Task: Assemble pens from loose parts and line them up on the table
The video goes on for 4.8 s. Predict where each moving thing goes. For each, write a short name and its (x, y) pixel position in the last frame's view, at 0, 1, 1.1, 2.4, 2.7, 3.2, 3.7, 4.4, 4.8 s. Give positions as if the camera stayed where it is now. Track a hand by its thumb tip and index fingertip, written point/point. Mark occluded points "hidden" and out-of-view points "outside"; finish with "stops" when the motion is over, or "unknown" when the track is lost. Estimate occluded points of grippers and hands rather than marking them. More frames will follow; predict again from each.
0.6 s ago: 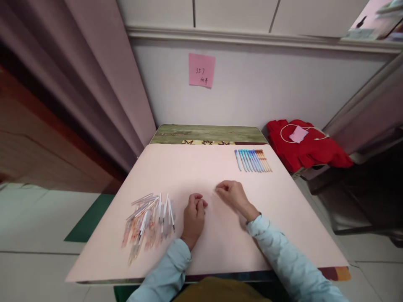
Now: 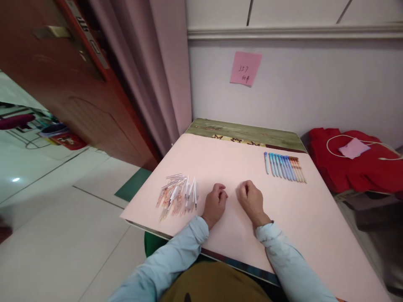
pink paper sheet: (234, 197) (234, 197) (234, 197) (234, 197) (234, 197) (234, 197) (234, 197) (234, 197) (233, 180)
left hand: (225, 193)/(226, 190) (230, 195)/(233, 196) (230, 191)/(232, 192) (199, 146)/(199, 145) (162, 161)/(160, 163) (170, 174)/(173, 175) (170, 177)/(173, 177) (165, 179)/(168, 179) (173, 183)/(177, 184)
right hand: (243, 185)/(241, 188) (232, 191)/(231, 198) (233, 190)/(231, 197) (235, 186)/(233, 192) (232, 188)/(230, 192) (231, 189)/(230, 192) (232, 189)/(230, 192) (186, 197)/(191, 180) (167, 222)/(176, 187)

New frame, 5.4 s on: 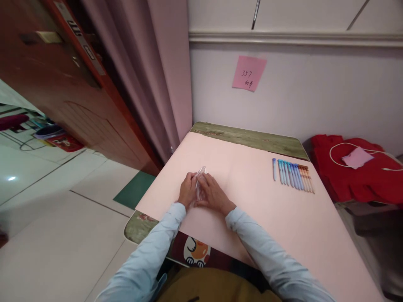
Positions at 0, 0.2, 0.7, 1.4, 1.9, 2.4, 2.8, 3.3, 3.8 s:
pink paper sheet: (241, 190) (241, 190) (241, 189) (241, 198) (239, 206) stops
pile of loose pen parts: (198, 185) (199, 187) (199, 195) (199, 195) (199, 195) (199, 195) (199, 201) (203, 195) (198, 197)
clear pen upper barrel: hidden hidden (138, 191) (145, 203) (133, 224) (154, 210) (163, 206) (173, 201) (183, 196)
left hand: (196, 178)/(198, 178) (194, 182)/(195, 181) (147, 190)/(143, 191) (141, 210)/(141, 212) (130, 229)/(129, 231) (155, 215)/(156, 207) (193, 209)/(193, 195) (202, 199)/(200, 189) (187, 196)/(189, 190)
right hand: (195, 205)/(199, 178) (197, 206)/(203, 177) (222, 257)/(220, 236) (247, 262)/(238, 260) (249, 283)/(241, 283) (230, 245)/(228, 233) (205, 219)/(209, 200) (213, 210)/(213, 199) (224, 200)/(224, 203)

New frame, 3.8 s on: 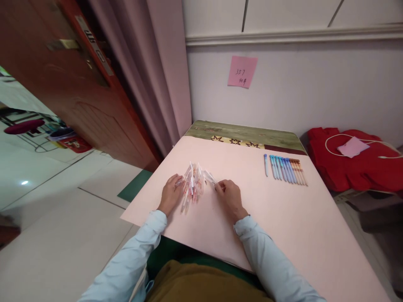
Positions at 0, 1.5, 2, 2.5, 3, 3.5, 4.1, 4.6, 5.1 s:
pile of loose pen parts: (195, 185) (195, 185) (194, 178) (190, 169) stops
clear pen upper barrel: (179, 182) (169, 179) (189, 173) (183, 170) (189, 163) (186, 167) (190, 178) (168, 173) (173, 172)
left hand: (183, 182)/(185, 177) (173, 178)/(173, 177) (189, 173)/(193, 166) (186, 169)/(187, 168) (191, 163)/(191, 164) (192, 168)/(186, 165) (192, 179)/(195, 178) (172, 173)/(173, 176) (175, 174)/(176, 171)
right hand: (217, 185)/(218, 188) (206, 194)/(205, 188) (211, 179)/(212, 172) (216, 178)/(216, 174) (220, 178)/(218, 177) (212, 185)/(210, 180) (216, 181)/(213, 180) (216, 181)/(215, 181) (215, 186)/(219, 188)

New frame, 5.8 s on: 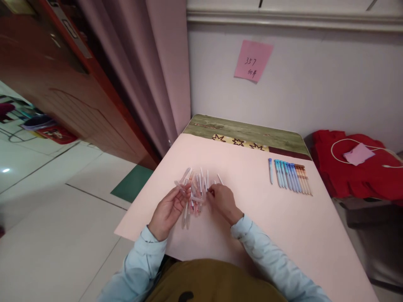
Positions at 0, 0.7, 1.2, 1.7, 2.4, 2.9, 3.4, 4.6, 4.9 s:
clear pen upper barrel: (180, 187) (180, 191) (192, 188) (196, 187) (183, 189) (183, 189) (192, 190) (191, 200) (186, 203)
thin white pen refill: (220, 180) (220, 180) (220, 180) (220, 180) (220, 180) (220, 180) (220, 180) (233, 182) (235, 183)
left hand: (180, 188)/(184, 184) (183, 192)/(183, 188) (197, 192)/(195, 189) (208, 194)/(202, 184) (182, 187)/(181, 185) (188, 191)/(186, 187) (198, 196)/(194, 185) (186, 198)/(187, 198) (183, 199)/(183, 198)
right hand: (211, 191)/(210, 193) (210, 185)/(211, 187) (204, 192)/(200, 200) (208, 195)/(205, 196) (213, 192)/(211, 194) (208, 189)/(208, 191) (200, 199)/(204, 207) (215, 174)/(217, 178) (212, 174)/(214, 174)

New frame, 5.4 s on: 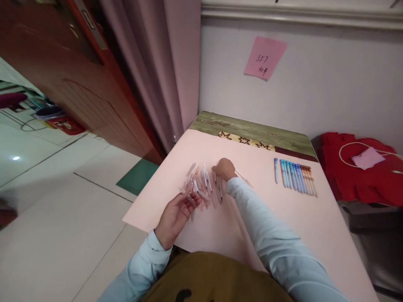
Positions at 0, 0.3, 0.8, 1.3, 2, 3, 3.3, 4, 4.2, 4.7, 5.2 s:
clear pen upper barrel: (187, 195) (190, 193) (204, 203) (186, 195) hidden hidden hidden hidden hidden (216, 192) (216, 189)
white pen refill: (215, 175) (229, 168) (217, 203) (198, 187) (202, 193) (241, 198) (243, 198) (241, 203) (242, 202) (244, 213) (239, 210)
clear pen lower barrel: hidden hidden hidden (217, 182) (231, 195) (246, 199) (247, 200) (240, 203) (239, 204) (241, 207) (237, 207)
left hand: (190, 194)/(191, 193) (196, 197)/(193, 198) (218, 206)/(211, 211) (200, 192)/(194, 195) (202, 190)/(205, 190) (233, 191)/(227, 191) (234, 191)/(227, 191) (236, 197)/(229, 195) (236, 198)/(231, 196) (212, 182)/(217, 183) (219, 184)/(223, 185)
right hand: (216, 168)/(219, 166) (232, 161)/(229, 166) (218, 193)/(218, 196) (218, 180)/(219, 182) (232, 192)/(231, 195) (251, 204)/(249, 200) (253, 206)/(252, 200) (243, 207)/(243, 201) (240, 208)/(239, 204) (245, 213)/(243, 211) (241, 213)/(239, 210)

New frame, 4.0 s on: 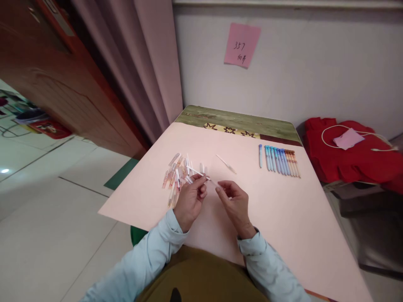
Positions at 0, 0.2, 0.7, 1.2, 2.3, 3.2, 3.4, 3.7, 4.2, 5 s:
white pen refill: (200, 174) (205, 175) (208, 184) (205, 184) hidden hidden hidden hidden hidden hidden
clear pen lower barrel: (216, 185) (215, 187) (215, 188) (212, 190) (214, 184) (212, 184) (213, 183) (213, 184) (213, 187) (209, 190)
left hand: (209, 178)/(204, 177) (210, 179)/(206, 178) (188, 167)/(191, 167) (194, 168)/(198, 168) (206, 181)/(205, 178) stops
right hand: (218, 188)/(220, 184) (215, 190)/(216, 187) (219, 194)/(218, 193) (216, 195)/(215, 193) (223, 185)/(220, 189) (220, 187)/(219, 189) (216, 189)/(220, 183) (217, 188)/(219, 184) (216, 189)/(217, 189) (211, 192)/(211, 193)

